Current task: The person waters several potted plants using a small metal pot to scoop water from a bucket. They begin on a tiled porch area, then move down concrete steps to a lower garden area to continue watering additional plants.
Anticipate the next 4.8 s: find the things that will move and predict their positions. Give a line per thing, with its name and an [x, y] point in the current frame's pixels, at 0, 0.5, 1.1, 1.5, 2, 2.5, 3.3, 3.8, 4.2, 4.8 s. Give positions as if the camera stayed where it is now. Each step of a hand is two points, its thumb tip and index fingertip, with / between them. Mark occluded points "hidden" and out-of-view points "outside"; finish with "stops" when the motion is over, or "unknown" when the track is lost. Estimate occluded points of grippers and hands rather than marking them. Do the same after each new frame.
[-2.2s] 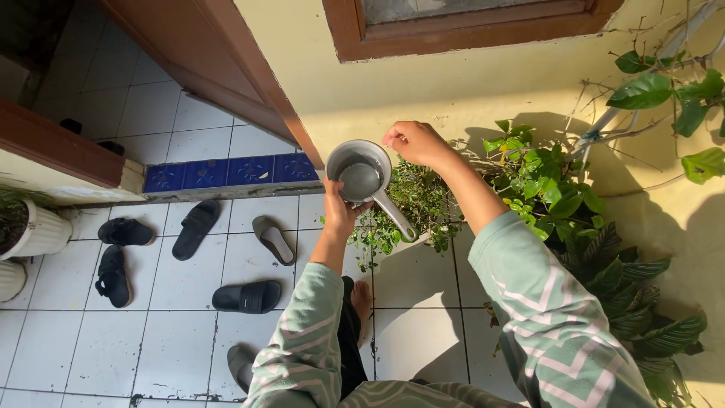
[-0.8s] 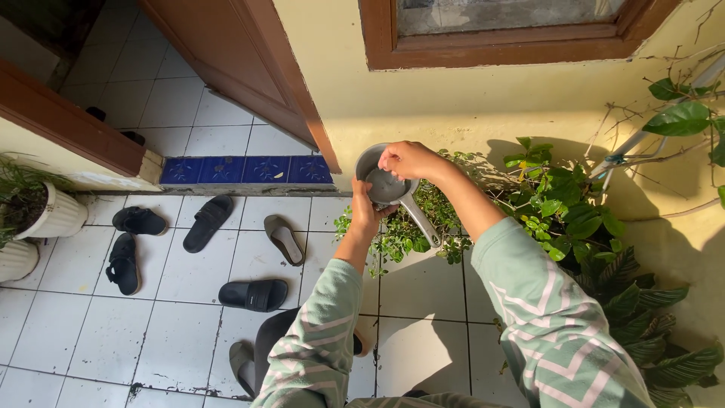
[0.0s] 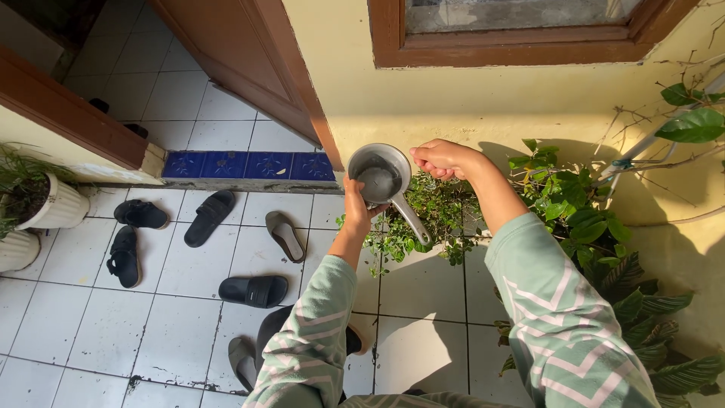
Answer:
gray water dipper with handle: [379, 177] [385, 177] [396, 186] [378, 183] [393, 184] [403, 190] [392, 188] [409, 192] [394, 189] [427, 200]
left hand: [363, 181]/[352, 169] [369, 181]/[361, 170] [382, 190]/[370, 176] [363, 189]/[351, 173] [380, 187]/[370, 173] [390, 194]/[378, 179] [376, 195]/[366, 179] [395, 194]/[393, 183] [381, 197]/[367, 183] [416, 202]/[409, 188]
right hand: [411, 152]/[420, 165] [415, 147]/[412, 150] [392, 164]/[403, 169] [425, 151]/[427, 163] [394, 168]/[392, 169] [396, 168]/[409, 174] [415, 156]/[413, 161] [393, 180]/[399, 191] [420, 160]/[421, 173] [439, 194]/[435, 197]

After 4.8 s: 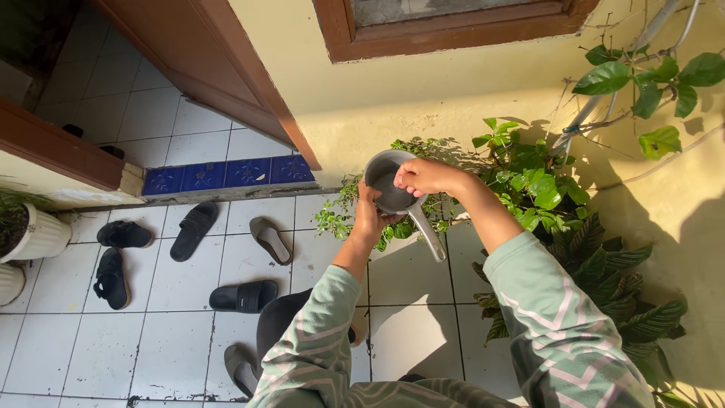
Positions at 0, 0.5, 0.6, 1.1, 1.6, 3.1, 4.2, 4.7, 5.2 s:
gray water dipper with handle: [393, 185] [528, 226] [544, 234] [563, 265] [586, 331] outside outside outside outside
left hand: [381, 188]/[377, 176] [505, 225]/[502, 207] [518, 231]/[517, 215] [539, 261]/[537, 242] [560, 330]/[568, 300] outside outside outside outside
right hand: [402, 177]/[401, 181] [540, 197]/[554, 216] [584, 209]/[603, 231] [661, 272]/[651, 288] [618, 359]/[633, 344] outside unknown

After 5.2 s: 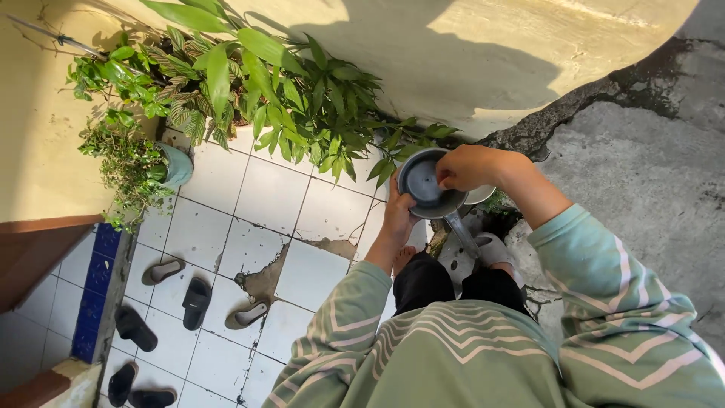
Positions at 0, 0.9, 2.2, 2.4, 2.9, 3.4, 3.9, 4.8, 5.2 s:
gray water dipper with handle: [431, 185] [483, 201] [470, 189] [467, 187] [469, 192] [574, 184] [694, 117] outside outside
small cream plastic bucket: [477, 193] [477, 193] [477, 193] [468, 168] [468, 171] [556, 172] [656, 107] outside outside
left hand: [413, 203]/[405, 172] [481, 226]/[450, 208] [471, 209]/[450, 200] [468, 206]/[448, 197] [467, 207]/[449, 199] [565, 198]/[550, 180] [683, 132]/[642, 121] outside outside
right hand: [441, 184]/[446, 184] [528, 197]/[514, 200] [497, 170]/[503, 166] [488, 179]/[497, 178] [484, 192]/[487, 178] [581, 198]/[582, 188] [706, 135]/[698, 122] outside outside

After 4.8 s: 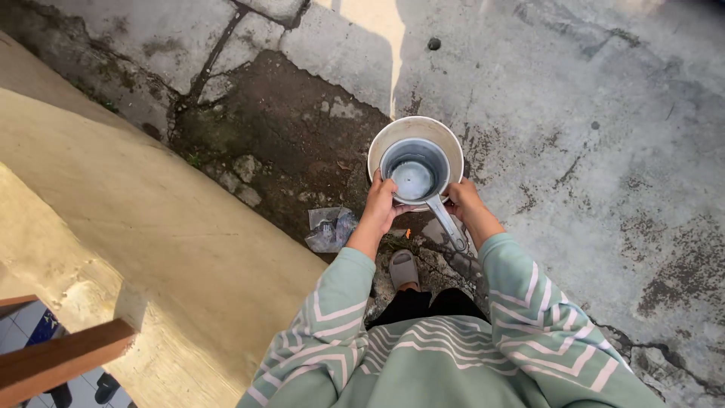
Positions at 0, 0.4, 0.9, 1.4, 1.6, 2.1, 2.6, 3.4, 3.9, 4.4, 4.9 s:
gray water dipper with handle: [413, 172] [397, 1] outside outside outside outside outside outside outside outside outside
small cream plastic bucket: [417, 156] outside outside outside outside outside outside outside outside outside outside
left hand: [394, 186]/[385, 167] [379, 12]/[368, 6] outside outside outside outside outside outside outside outside outside
right hand: [443, 191]/[446, 181] [429, 42]/[433, 36] outside outside outside outside outside outside outside outside outside

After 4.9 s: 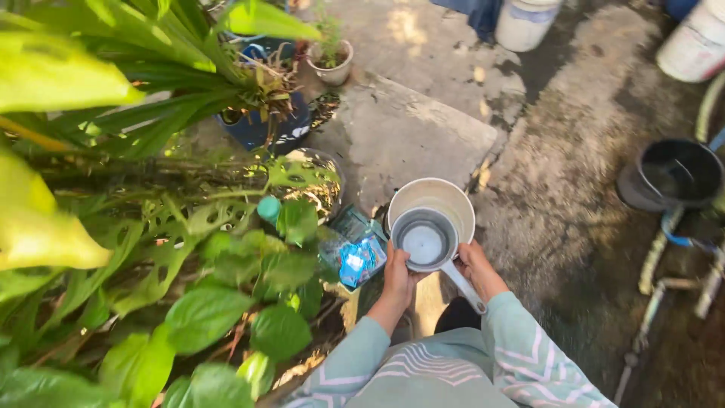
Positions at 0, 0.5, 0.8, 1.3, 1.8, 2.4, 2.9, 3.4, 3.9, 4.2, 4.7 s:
gray water dipper with handle: [424, 240] [407, 191] [401, 193] [407, 194] [408, 187] [396, 197] [410, 160] [472, 60] outside outside outside
small cream plastic bucket: [433, 215] [397, 176] [394, 177] [401, 178] [401, 178] [401, 178] [401, 178] [401, 178] [401, 178] [401, 178] hidden
left hand: [408, 252]/[395, 233] [408, 208]/[392, 199] [403, 207]/[388, 200] [404, 208]/[389, 216] [384, 206]/[388, 213] [386, 225]/[390, 219] [397, 216]/[399, 210] [452, 83]/[454, 72] outside outside outside
right hand: [449, 245]/[452, 237] [430, 193]/[424, 186] [423, 191]/[418, 187] [426, 175]/[435, 186] [420, 199]/[424, 200] [410, 196]/[412, 195] [445, 158]/[435, 162] [526, 47]/[510, 54] outside outside outside

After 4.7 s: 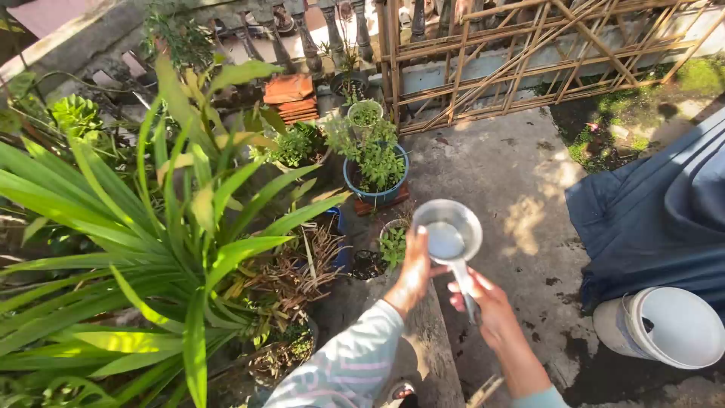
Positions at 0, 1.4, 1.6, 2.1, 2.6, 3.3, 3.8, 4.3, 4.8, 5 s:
gray water dipper with handle: [446, 232] [341, 109] [340, 102] [328, 97] [333, 82] [332, 91] [336, 92] stops
left hand: [423, 227]/[422, 220] [315, 105]/[318, 110] [315, 99]/[316, 103] [305, 94]/[303, 107] [312, 83]/[310, 94] [311, 95]/[309, 103] [315, 96]/[313, 102] [322, 87]/[319, 93] [316, 93]/[312, 105] [320, 90]/[316, 102]
right hand: [467, 280]/[462, 269] [335, 103]/[335, 112] [329, 92]/[331, 106] [341, 58]/[348, 65] [328, 72]/[325, 78] [337, 37]/[342, 42] [332, 54]/[330, 57] [328, 65]/[338, 66] [342, 37]/[346, 47] [342, 40]/[341, 49]

